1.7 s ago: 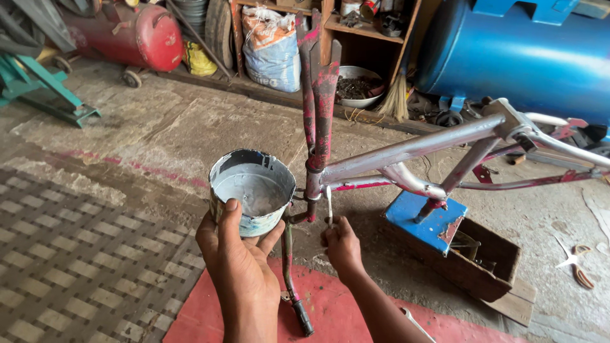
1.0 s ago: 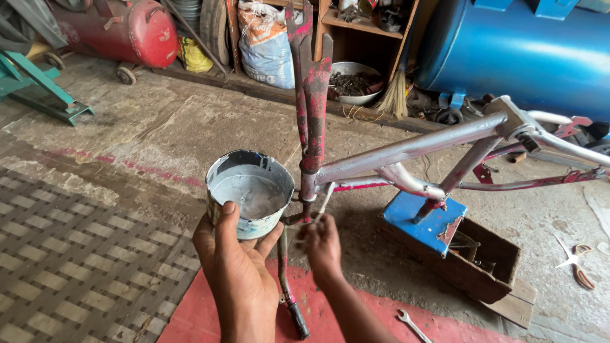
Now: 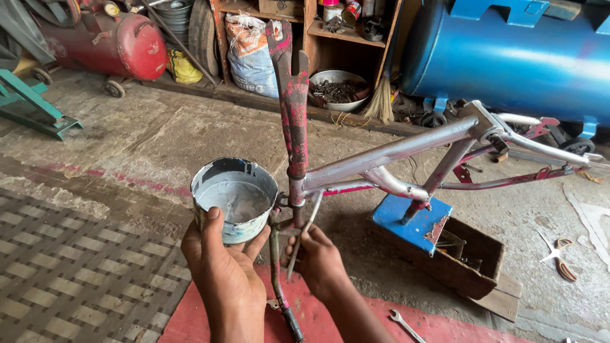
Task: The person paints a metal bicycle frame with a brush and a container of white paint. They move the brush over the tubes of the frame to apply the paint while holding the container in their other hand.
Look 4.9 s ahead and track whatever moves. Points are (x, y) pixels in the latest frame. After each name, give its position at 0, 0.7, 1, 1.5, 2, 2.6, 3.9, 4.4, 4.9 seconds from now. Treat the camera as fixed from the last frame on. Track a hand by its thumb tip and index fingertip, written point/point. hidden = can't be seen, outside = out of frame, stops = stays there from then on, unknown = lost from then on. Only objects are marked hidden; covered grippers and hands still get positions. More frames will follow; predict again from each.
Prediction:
open paint can: (234, 200) (241, 195) (246, 196) (248, 196) (250, 197) (249, 199) (252, 195) (263, 198) (295, 203)
small paint-covered brush: (305, 232) (319, 218) (326, 210) (358, 200) (366, 199) (346, 209) (327, 214) (372, 211) (379, 190)
left hand: (212, 211)/(211, 199) (218, 206)/(216, 199) (224, 205)/(228, 194) (222, 208)/(224, 202) (226, 208)/(227, 200) (226, 211)/(222, 207) (228, 206)/(229, 201) (241, 212)/(236, 206) (276, 213)/(272, 204)
right hand: (303, 233)/(296, 225) (327, 238)/(323, 231) (337, 227)/(334, 223) (353, 218)/(350, 215) (362, 220)/(360, 212) (353, 225)/(351, 218) (333, 231)/(329, 229) (374, 226)/(375, 217) (406, 191)/(397, 188)

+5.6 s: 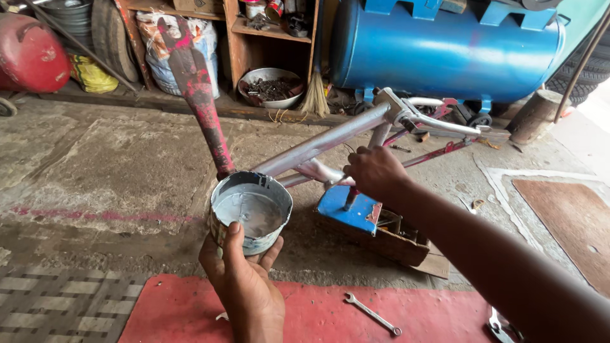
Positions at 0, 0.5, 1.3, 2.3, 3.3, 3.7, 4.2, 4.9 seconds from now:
open paint can: (249, 212) (255, 210) (255, 210) (295, 219) (246, 217) (162, 231) (154, 226) (149, 225)
small paint-covered brush: (338, 181) (355, 183) (381, 187) (343, 183) (322, 192) (296, 196) (237, 211) (244, 212)
left hand: (232, 226)/(219, 219) (238, 222)/(223, 218) (237, 221)/(222, 216) (277, 227)/(262, 217) (228, 228)/(222, 215) (137, 245)/(138, 235) (129, 239)/(132, 230) (121, 241)/(126, 240)
right hand: (367, 180)/(362, 174) (372, 172)/(375, 170) (386, 189)/(386, 185) (366, 191)/(352, 179) (352, 197)/(339, 185) (323, 216)/(312, 200) (268, 234)/(246, 213) (272, 230)/(252, 214)

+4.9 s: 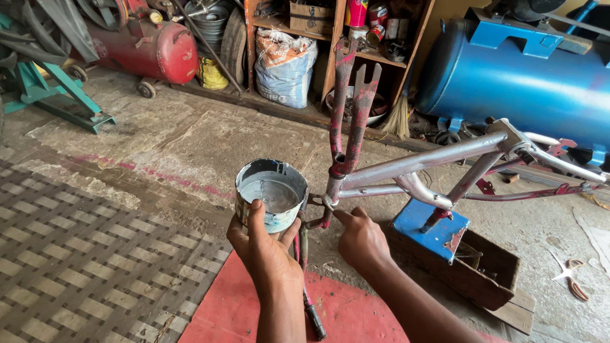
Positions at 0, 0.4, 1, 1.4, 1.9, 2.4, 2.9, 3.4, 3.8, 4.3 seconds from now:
small paint-covered brush: (332, 207) (336, 191) (361, 196) (367, 200) (335, 196) (344, 194) (361, 194) (352, 193) (353, 192) (379, 185)
right hand: (355, 228)/(337, 210) (356, 215)/(341, 190) (383, 210)/(369, 193) (390, 207)/(378, 195) (355, 212)/(345, 196) (359, 209)/(353, 195) (381, 203)/(374, 192) (369, 204)/(364, 192) (373, 203)/(367, 191) (388, 187)/(381, 181)

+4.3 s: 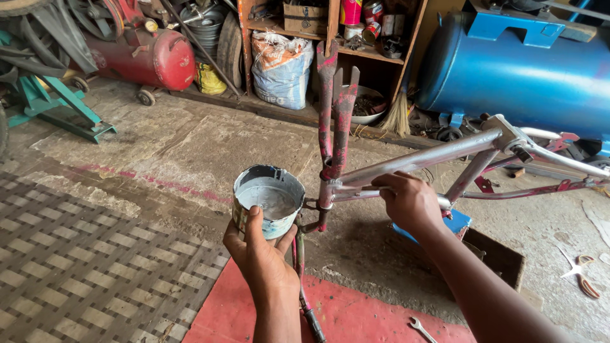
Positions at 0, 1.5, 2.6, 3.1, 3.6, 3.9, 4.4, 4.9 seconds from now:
open paint can: (268, 201) (246, 203) (250, 204) (251, 205) stops
small paint-covered brush: (372, 188) (324, 194) (330, 223) (327, 219) (325, 218) (341, 222) (326, 222) (342, 212)
left hand: (253, 209)/(240, 214) (229, 215)/(222, 217) (233, 214)/(226, 219) (235, 214)/(228, 218) stops
right hand: (381, 190)/(374, 183) (332, 212)/(337, 207) (340, 237)/(342, 231) (336, 231)/(339, 227) (337, 234)/(339, 229) (359, 235)/(359, 226) (340, 237)/(343, 231) (350, 225)/(347, 220)

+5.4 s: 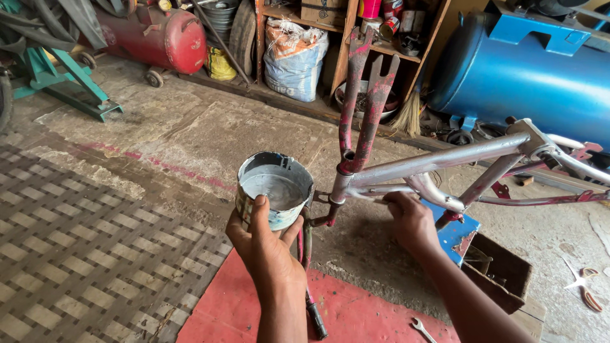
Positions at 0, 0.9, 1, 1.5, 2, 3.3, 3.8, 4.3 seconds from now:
open paint can: (274, 191) (285, 193) (285, 193) (294, 195) (294, 197) (297, 197) (367, 203) (487, 198)
small paint-covered brush: (370, 198) (351, 217) (362, 214) (368, 207) (347, 210) (428, 206) (530, 119) (583, 149)
left hand: (258, 198)/(247, 198) (269, 201)/(259, 197) (265, 203)/(261, 198) (276, 204)/(269, 200) (274, 205)/(275, 198) (278, 204)/(278, 198) (350, 203)/(345, 192) (474, 192)/(453, 185)
right hand: (390, 206)/(386, 199) (362, 225)/(359, 222) (368, 221)/(364, 218) (370, 220)/(369, 218) (349, 233)/(347, 229) (422, 225)/(422, 221) (537, 154)/(536, 146) outside

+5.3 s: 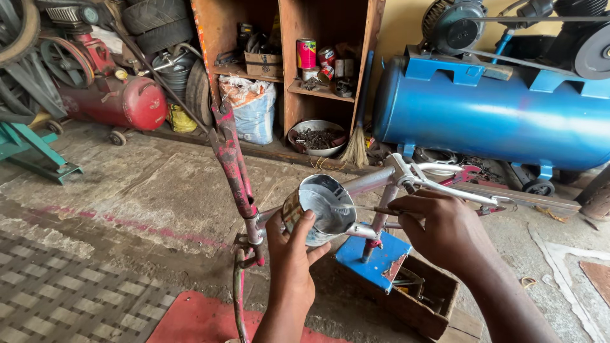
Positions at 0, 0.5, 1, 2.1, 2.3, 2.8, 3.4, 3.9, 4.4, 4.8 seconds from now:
open paint can: (320, 210) (310, 210) (315, 211) (206, 225) (181, 218) (179, 193) (190, 196) (192, 194) stops
small paint-covered brush: (374, 209) (371, 200) (373, 206) (303, 126) (276, 136) (258, 137) (251, 124) (259, 112) (268, 116) (267, 137)
left hand: (308, 214)/(290, 206) (296, 213)/(283, 207) (300, 213)/(287, 207) (178, 222)/(195, 217) (148, 217)/(152, 225) (149, 200)/(160, 195) (165, 199)/(176, 196) (166, 194)/(179, 196) (167, 193)/(179, 196) (167, 192)/(174, 195)
right hand: (400, 215)/(390, 208) (396, 207)/(389, 196) (402, 215)/(394, 206) (320, 148)/(320, 147) (295, 148)/(297, 146) (275, 137)/(276, 129) (267, 123)/(270, 117) (275, 113)/(277, 108) (281, 119)/(283, 115) (282, 140)/(283, 135)

